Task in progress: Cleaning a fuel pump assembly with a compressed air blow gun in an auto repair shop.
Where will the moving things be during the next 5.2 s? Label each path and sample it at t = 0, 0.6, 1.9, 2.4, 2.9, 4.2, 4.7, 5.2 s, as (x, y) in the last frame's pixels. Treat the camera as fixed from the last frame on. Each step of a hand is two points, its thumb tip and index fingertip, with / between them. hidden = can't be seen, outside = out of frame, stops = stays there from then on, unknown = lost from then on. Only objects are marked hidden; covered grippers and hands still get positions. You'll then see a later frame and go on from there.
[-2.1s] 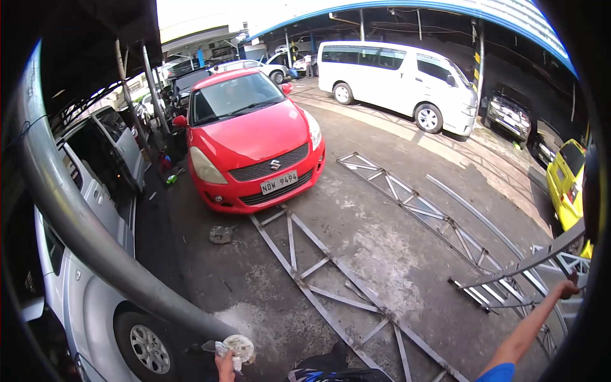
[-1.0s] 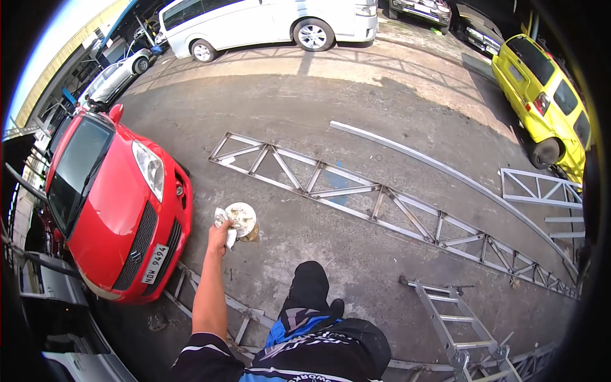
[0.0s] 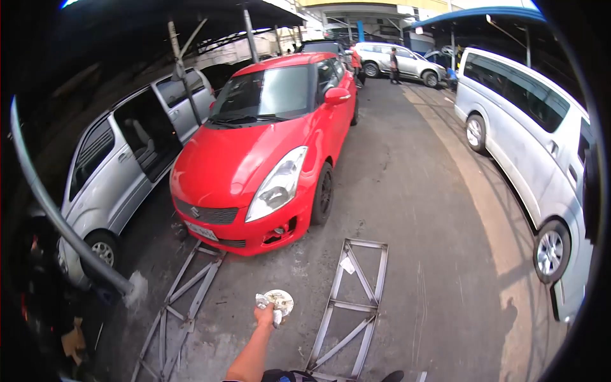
fuel pump assembly with white rag: (277, 305) (357, 372) (442, 180) (424, 138) (417, 126) hidden (410, 81) (426, 81)
left hand: (273, 306)/(265, 304) (355, 372)/outside (443, 178)/(445, 188) (424, 137)/(424, 142) (416, 124)/(415, 128) (400, 84)/(399, 86) (411, 80)/(409, 81) (424, 79)/(424, 81)
right hand: outside (492, 222)/(487, 228) (463, 134)/(462, 139) (451, 117)/(451, 121) (450, 115)/(450, 118) (436, 99)/(436, 101) (442, 102)/(441, 102) (456, 91)/(456, 92)

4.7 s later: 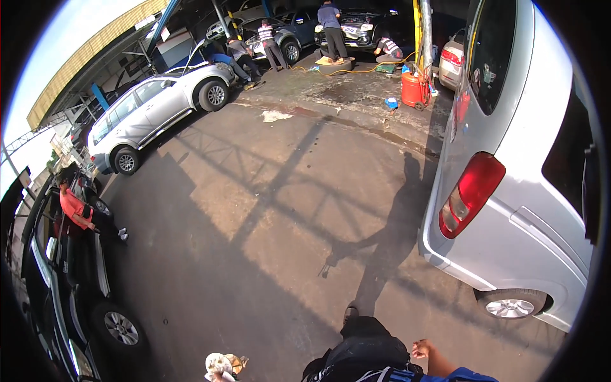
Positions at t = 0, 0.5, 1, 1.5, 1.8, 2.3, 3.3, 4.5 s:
fuel pump assembly with white rag: (222, 366) (240, 229) (265, 129) (283, 98) (295, 95) (290, 75) (280, 61) (249, 58)
left hand: (221, 370)/(220, 368) (230, 236)/(233, 236) (259, 131)/(260, 132) (280, 96)/(280, 100) (289, 93)/(289, 97) (287, 73)/(288, 75) (274, 60)/(274, 63) (248, 57)/(248, 59)
right hand: (418, 344)/(417, 347) (388, 178)/(387, 183) (381, 170)/(380, 172) (366, 82)/(366, 86) (360, 82)/(359, 83) (352, 85)/(352, 87) (321, 64)/(321, 65) (281, 56)/(281, 57)

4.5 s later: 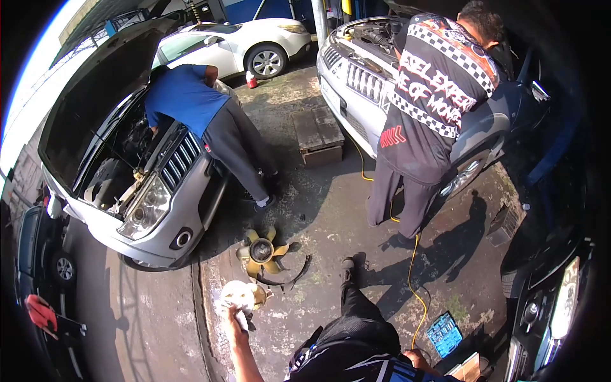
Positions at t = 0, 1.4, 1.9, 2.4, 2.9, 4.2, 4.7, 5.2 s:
fuel pump assembly with white rag: (241, 297) (260, 76) (260, 82) (268, 97) (267, 103) (276, 73) (292, 62) (298, 59)
yellow air blow gun: hidden hidden (321, 118) (321, 118) (323, 113) (314, 105) (313, 110) (319, 130)
yellow coiled air hose: hidden (311, 113) (311, 113) (311, 113) (315, 107) (318, 93) (322, 96) (318, 111)
left hand: (233, 306)/(234, 301) (255, 76)/(255, 79) (256, 81)/(256, 84) (264, 93)/(264, 97) (263, 98)/(263, 103) (270, 71)/(272, 73) (286, 60)/(288, 62) (292, 56)/(294, 58)
right hand: (403, 358)/(403, 352) (326, 89)/(325, 95) (308, 86)/(307, 89) (319, 111)/(324, 110) (321, 109)/(324, 113) (317, 100)/(317, 106) (316, 106)/(313, 110) (322, 115)/(326, 121)

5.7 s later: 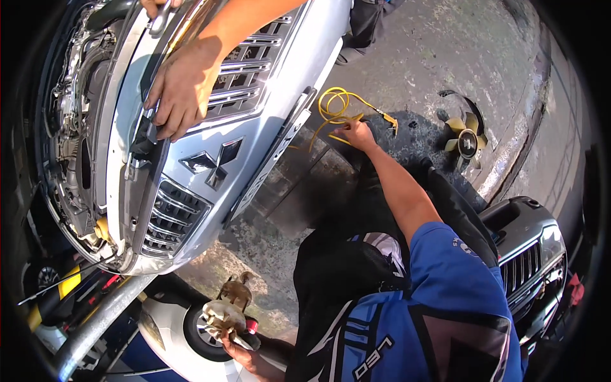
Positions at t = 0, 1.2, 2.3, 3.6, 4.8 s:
fuel pump assembly with white rag: (227, 311) (264, 251) (269, 307) (270, 349) (219, 311)
yellow air blow gun: (390, 121) (416, 110) (354, 165) hidden (364, 145)
yellow coiled air hose: (336, 107) (418, 65) (340, 127) (332, 123) (365, 117)
left hand: (225, 333)/(222, 325) (263, 280)/(248, 256) (271, 316)/(267, 312) (275, 360)/(273, 354) (219, 321)/(214, 315)
right hand: (336, 127)/(345, 126) (471, 50)/(472, 56) (341, 94)/(355, 96) (320, 103)/(331, 103) (391, 90)/(394, 98)

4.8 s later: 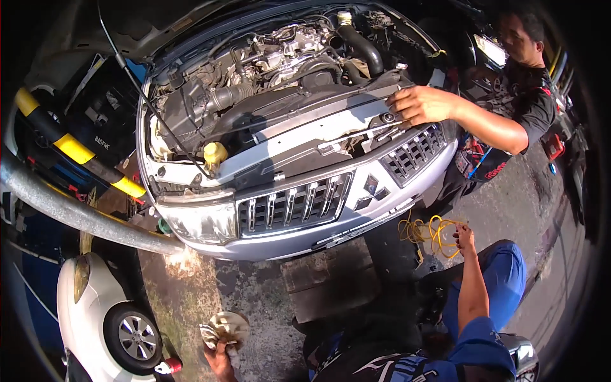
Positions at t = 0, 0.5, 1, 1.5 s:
fuel pump assembly with white rag: (228, 329) (321, 287) (410, 234) (478, 177)
yellow air blow gun: (420, 256) (438, 257) (446, 243) (458, 239)
yellow coiled air hose: (434, 234) (440, 236) (442, 220) (474, 215)
left hand: (223, 339)/(217, 331) (309, 293)/(301, 283) (409, 233)/(393, 222) (474, 169)/(464, 164)
right hand: (457, 221)/(456, 228) (459, 223)/(456, 228) (452, 216)/(453, 221) (495, 210)/(494, 216)

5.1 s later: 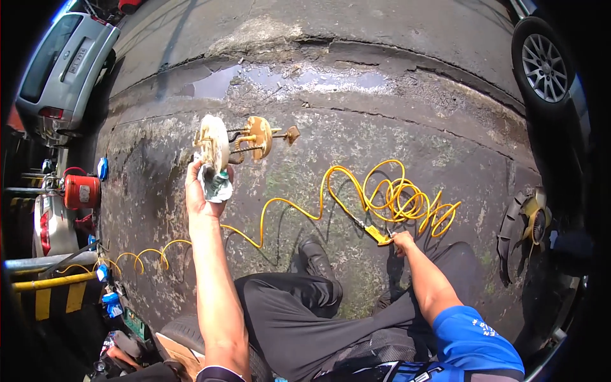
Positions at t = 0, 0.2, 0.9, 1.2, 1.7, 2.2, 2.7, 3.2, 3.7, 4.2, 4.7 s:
fuel pump assembly with white rag: (228, 143) (221, 156) (215, 171) (218, 171) (231, 182) (235, 180) (231, 166) (246, 167) (247, 170) (229, 170) (229, 170)
yellow air blow gun: (379, 237) (370, 236) (387, 245) (411, 244) (346, 254) (277, 246) (302, 232) (305, 205) (313, 198) (325, 212) (327, 201)
left hand: (196, 161)/(205, 153) (191, 174)/(203, 164) (188, 188)/(197, 180) (188, 190)/(199, 179) (214, 192)/(215, 185) (221, 185)/(219, 179) (209, 175)/(217, 165) (222, 178)/(227, 170) (220, 178)/(228, 173) (195, 183)/(207, 172) (193, 185)/(206, 171)
right hand: (389, 234)/(393, 242) (383, 227)/(384, 233) (398, 222)/(398, 221) (395, 244)/(390, 223) (336, 252)/(334, 241) (273, 244)/(284, 232) (293, 227)/(301, 224) (294, 206)/(310, 208) (300, 197)/(313, 201) (313, 204)/(326, 213) (314, 195)/(326, 205)

